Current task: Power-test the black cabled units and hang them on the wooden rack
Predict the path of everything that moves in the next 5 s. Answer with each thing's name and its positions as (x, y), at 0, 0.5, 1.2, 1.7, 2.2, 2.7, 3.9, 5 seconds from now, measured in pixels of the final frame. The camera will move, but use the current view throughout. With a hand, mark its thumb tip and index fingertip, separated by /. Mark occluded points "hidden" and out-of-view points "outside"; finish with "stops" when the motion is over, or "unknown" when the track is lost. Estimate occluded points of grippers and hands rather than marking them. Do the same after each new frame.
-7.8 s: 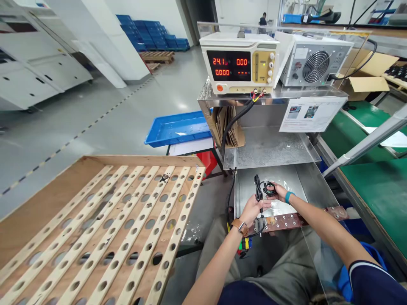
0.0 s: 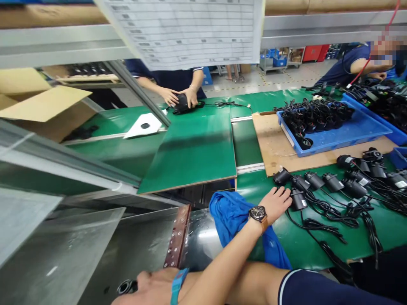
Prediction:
black cabled pump unit: (297, 200) (287, 228) outside outside outside outside outside outside
black plastic pump head cover: (127, 287) (127, 288) outside outside outside hidden hidden hidden
left hand: (288, 202)/(292, 199) (286, 231)/(292, 222) outside outside outside outside outside outside
right hand: outside outside/(111, 299) outside outside outside outside outside outside

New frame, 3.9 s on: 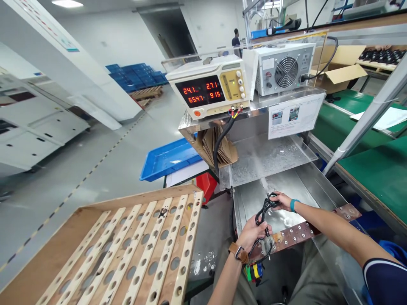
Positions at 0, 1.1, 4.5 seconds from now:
black cabled pump unit: (272, 201) (274, 196) outside
left hand: (270, 222)/(261, 223) (268, 197)/(264, 198) outside

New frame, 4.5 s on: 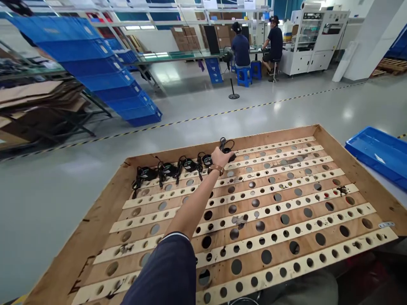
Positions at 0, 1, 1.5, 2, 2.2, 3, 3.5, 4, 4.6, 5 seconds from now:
left hand: (234, 153)/(226, 151) (214, 159)/(215, 164) unknown

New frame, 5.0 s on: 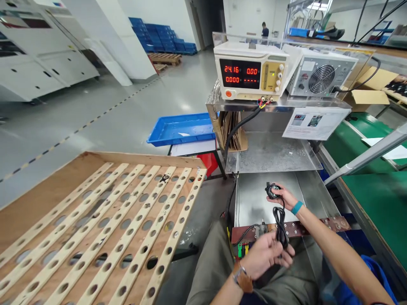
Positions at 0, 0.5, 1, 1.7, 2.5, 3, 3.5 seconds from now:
black cabled pump unit: (274, 191) (270, 198) (270, 198) (271, 198) (273, 196) (270, 197) (274, 195)
left hand: (284, 245)/(286, 243) (270, 206)/(268, 210) (269, 208)/(265, 216) stops
right hand: (272, 190)/(273, 185) (266, 197)/(267, 193) (267, 196)/(268, 192) (267, 193)/(269, 193) stops

